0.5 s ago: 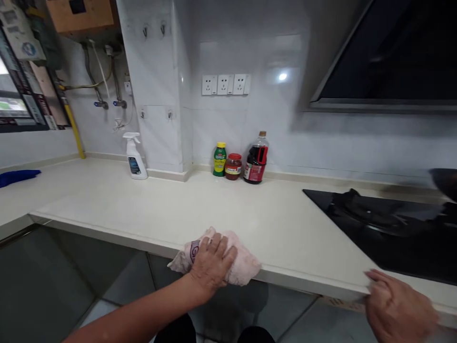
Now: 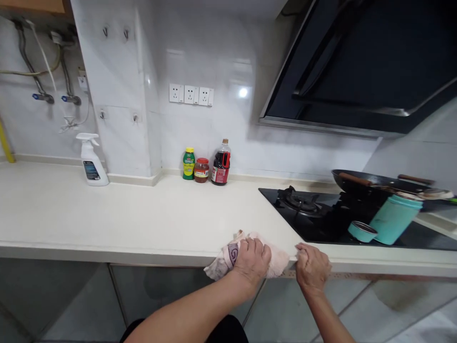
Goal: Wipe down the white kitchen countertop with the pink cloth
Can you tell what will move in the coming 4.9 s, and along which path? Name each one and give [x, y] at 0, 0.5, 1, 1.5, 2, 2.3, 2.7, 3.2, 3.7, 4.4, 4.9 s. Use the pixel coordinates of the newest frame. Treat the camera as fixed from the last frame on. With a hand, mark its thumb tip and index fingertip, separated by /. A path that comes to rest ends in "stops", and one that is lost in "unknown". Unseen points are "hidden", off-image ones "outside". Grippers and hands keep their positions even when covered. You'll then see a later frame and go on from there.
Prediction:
pink cloth with purple pattern: [248, 257] [228, 254] [237, 257] [229, 254] [272, 258] [309, 259] [309, 259] [306, 258] [304, 258] [224, 253] [289, 247]
left hand: [263, 260]/[263, 247] [233, 276]/[239, 241] [228, 267]/[239, 247] [191, 241]/[192, 231] stops
right hand: [303, 253]/[297, 249] [305, 254]/[298, 249] [225, 272]/[232, 246] [238, 272]/[232, 248] [284, 271]/[279, 253] [315, 271]/[318, 252] [316, 273]/[319, 250] [320, 273]/[318, 249] [316, 274]/[313, 248] [231, 268]/[220, 241] [306, 250]/[294, 233]

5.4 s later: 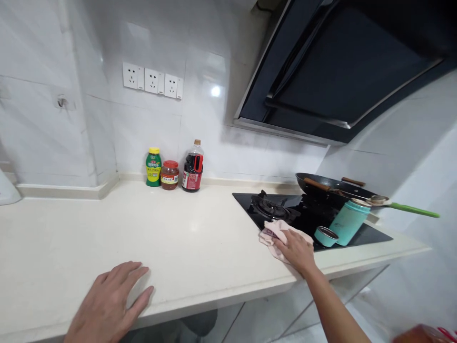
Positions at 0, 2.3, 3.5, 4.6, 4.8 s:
pink cloth with purple pattern: [284, 242] [238, 232] [243, 251] [273, 276] [230, 284]
right hand: [276, 242]/[279, 236] [238, 231]/[237, 226] [242, 250]/[242, 242] [273, 275]/[274, 266] [231, 295]/[232, 278]

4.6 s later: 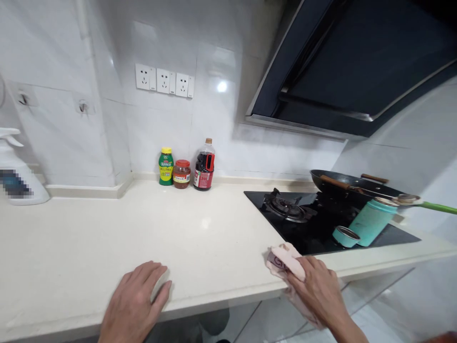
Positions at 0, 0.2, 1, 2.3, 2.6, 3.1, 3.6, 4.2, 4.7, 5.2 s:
pink cloth with purple pattern: [291, 274] [249, 282] [259, 286] [284, 276] [284, 276] [283, 276] [256, 272] [269, 275] [247, 274] [259, 272]
left hand: [166, 284]/[167, 271] [167, 283]/[168, 270] [163, 285]/[165, 271] [246, 297]/[256, 292] [247, 297]/[261, 291] [247, 298]/[258, 295] [238, 293]/[250, 287] [234, 290]/[251, 289] [232, 284]/[249, 279] [260, 298]/[258, 288]
right hand: [291, 273]/[292, 265] [251, 292]/[251, 276] [262, 290]/[263, 280] [276, 271]/[285, 267] [276, 272]/[285, 266] [274, 274]/[285, 266] [247, 282]/[249, 259] [268, 287]/[259, 265] [240, 292]/[238, 260] [259, 284]/[249, 257]

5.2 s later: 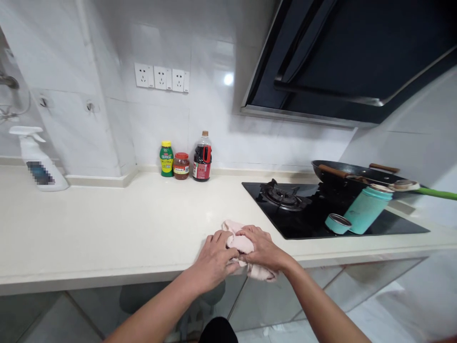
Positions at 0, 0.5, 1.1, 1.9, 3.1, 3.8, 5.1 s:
pink cloth with purple pattern: [241, 249] [229, 250] [216, 250] [198, 263] [175, 266] [201, 262] [199, 261]
left hand: [238, 269]/[238, 261] [210, 261]/[208, 256] [237, 277]/[232, 247] [224, 276]/[229, 258] [200, 273]/[205, 265] [235, 267]/[240, 263] [228, 269]/[237, 266]
right hand: [241, 259]/[235, 238] [232, 260]/[229, 243] [273, 228]/[269, 224] [275, 233]/[271, 233] stops

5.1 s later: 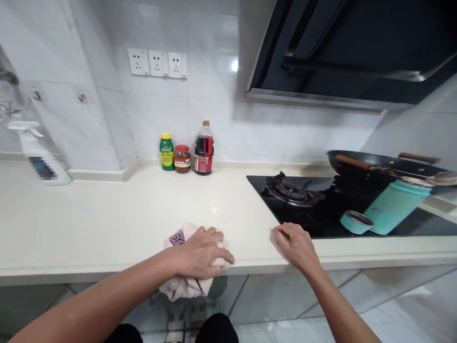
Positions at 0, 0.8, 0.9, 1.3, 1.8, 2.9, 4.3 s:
pink cloth with purple pattern: [191, 260] [191, 259] [191, 260] [190, 260] [194, 258] [188, 266] [230, 191]
left hand: [222, 270]/[233, 268] [216, 272]/[225, 270] [217, 271]/[229, 268] [217, 273]/[228, 269] [209, 284]/[222, 250] [204, 291]/[209, 253] [247, 186]/[240, 181]

